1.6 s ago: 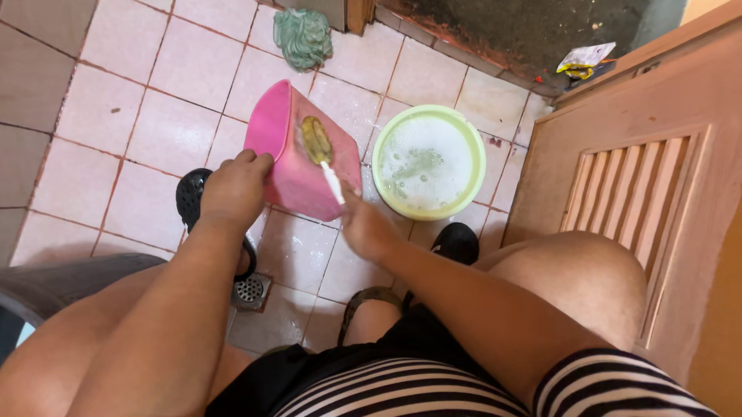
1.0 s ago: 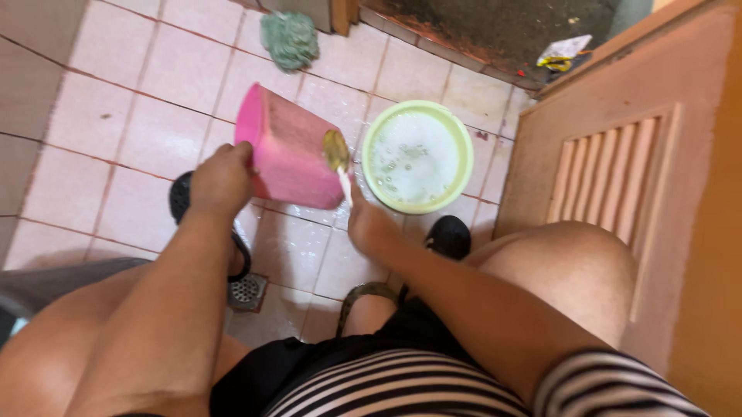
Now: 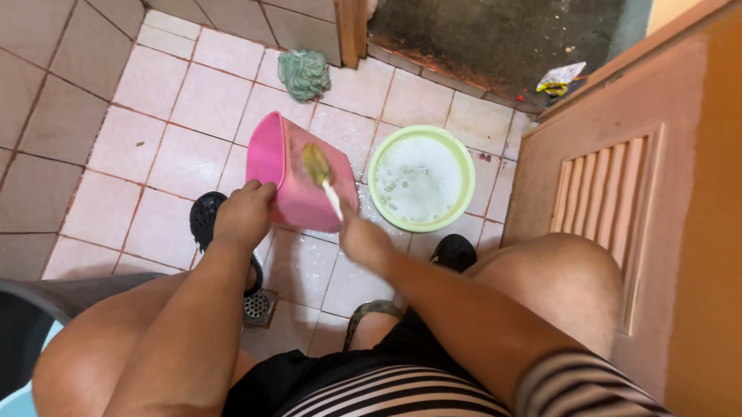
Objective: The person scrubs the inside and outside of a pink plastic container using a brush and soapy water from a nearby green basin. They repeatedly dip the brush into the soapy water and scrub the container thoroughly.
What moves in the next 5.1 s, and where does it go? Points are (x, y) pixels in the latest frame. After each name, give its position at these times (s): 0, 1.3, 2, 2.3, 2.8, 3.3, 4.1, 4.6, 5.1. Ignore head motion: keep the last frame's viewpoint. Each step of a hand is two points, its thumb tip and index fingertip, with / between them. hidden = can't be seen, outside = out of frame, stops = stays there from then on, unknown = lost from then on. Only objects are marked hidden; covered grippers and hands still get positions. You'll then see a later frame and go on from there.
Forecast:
pink plastic container: (299, 176) (272, 197) (301, 189) (293, 194) (286, 181) (281, 183) (283, 181) (289, 182) (296, 185)
white-handled scrub brush: (323, 181) (419, 201) (341, 192) (327, 190) (293, 209) (325, 183) (316, 184) (341, 176) (331, 195)
left hand: (267, 204)/(271, 198) (338, 201)/(325, 193) (288, 188)/(271, 180) (276, 189)/(260, 185) (256, 162)/(248, 172) (253, 159)/(249, 169) (255, 162)/(249, 172) (265, 166)/(259, 175) (289, 183)/(276, 179)
right hand: (348, 228)/(348, 205) (417, 233)/(418, 229) (361, 235)/(359, 216) (343, 237)/(342, 208) (311, 261)/(316, 257) (338, 229)/(342, 230) (339, 226)/(344, 224) (356, 217)/(359, 220) (354, 237)/(351, 212)

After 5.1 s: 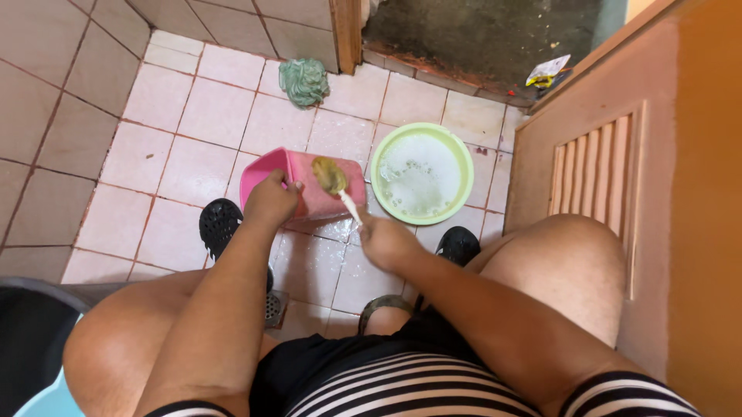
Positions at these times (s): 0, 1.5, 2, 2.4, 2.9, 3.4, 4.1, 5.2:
white-handled scrub brush: (340, 191) (355, 198) (342, 201) (345, 193) (358, 199) (364, 203) (343, 187) (335, 199)
left hand: (300, 183)/(286, 181) (273, 199)/(277, 195) (275, 214)/(283, 205) (277, 209)/(283, 202) (268, 205)/(275, 197) (272, 199)/(278, 191) (272, 199)/(278, 192) (274, 193)/(276, 187)
right hand: (365, 230)/(359, 207) (384, 240)/(374, 216) (362, 248)/(363, 214) (367, 230)/(361, 198) (379, 233)/(375, 220) (377, 234)/(374, 228) (361, 223)/(361, 209) (352, 246)/(350, 225)

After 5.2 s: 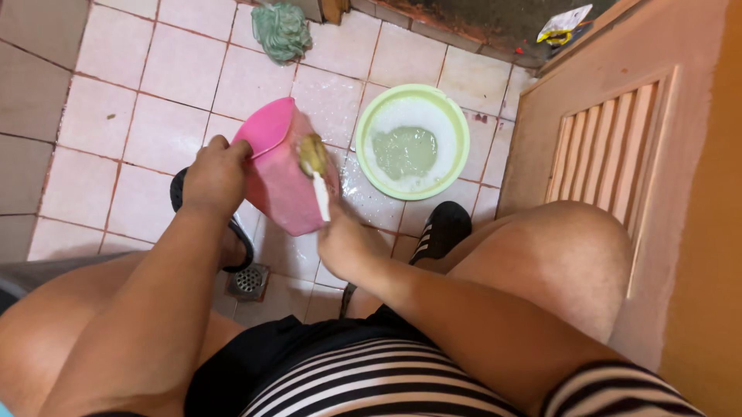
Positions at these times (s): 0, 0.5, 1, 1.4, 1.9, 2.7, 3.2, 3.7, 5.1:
pink plastic container: (284, 166) (292, 169) (291, 165) (295, 178) (306, 194) (286, 145) (304, 151) (318, 152) (308, 127)
white-handled scrub brush: (317, 174) (331, 173) (339, 173) (364, 185) (430, 168) (419, 154) (372, 109) (321, 176) (295, 136)
left hand: (247, 165)/(250, 158) (255, 173)/(260, 167) (258, 173)/(261, 163) (264, 178)/(257, 167) (271, 165)/(259, 167) (252, 192)/(255, 172) (287, 195)/(291, 205) (283, 190)/(277, 192) (278, 173)/(279, 170)
right hand: (334, 226)/(333, 202) (357, 210)/(356, 193) (362, 214)/(362, 197) (385, 217)/(383, 204) (452, 207)/(446, 180) (422, 184)/(423, 176) (407, 142)/(410, 129) (341, 192)/(345, 185) (308, 149)/(298, 142)

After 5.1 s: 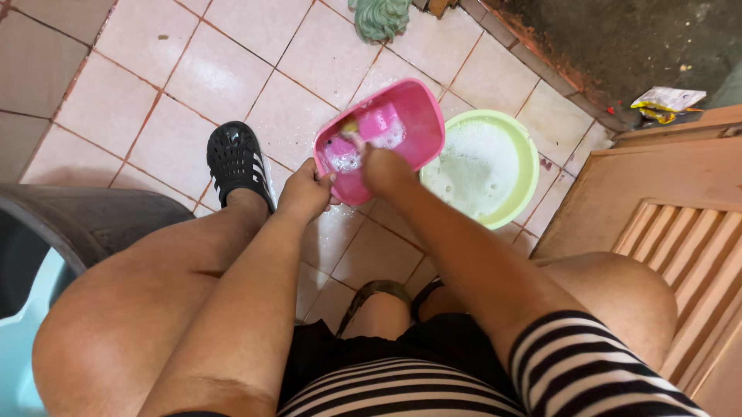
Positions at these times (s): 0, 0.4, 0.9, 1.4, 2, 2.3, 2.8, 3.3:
pink plastic container: (378, 137) (370, 133) (368, 167) (377, 174) (372, 171) (376, 168) (362, 182) (365, 180)
white-handled scrub brush: (357, 139) (350, 172) (371, 199) (388, 206) (389, 178) (423, 199) (384, 166) (409, 191)
left hand: (334, 175)/(332, 171) (328, 171)/(322, 179) (340, 175)/(330, 165) (361, 173)/(360, 159) (362, 166)/(362, 155) (361, 151)/(369, 143) (326, 156)/(329, 146) (357, 148)/(352, 130)
right hand: (367, 156)/(356, 144) (377, 180)/(379, 180) (392, 232)/(399, 223) (409, 240)/(414, 226) (406, 203)/(409, 185) (463, 239)/(451, 204) (453, 207)/(430, 182) (448, 208)/(435, 192)

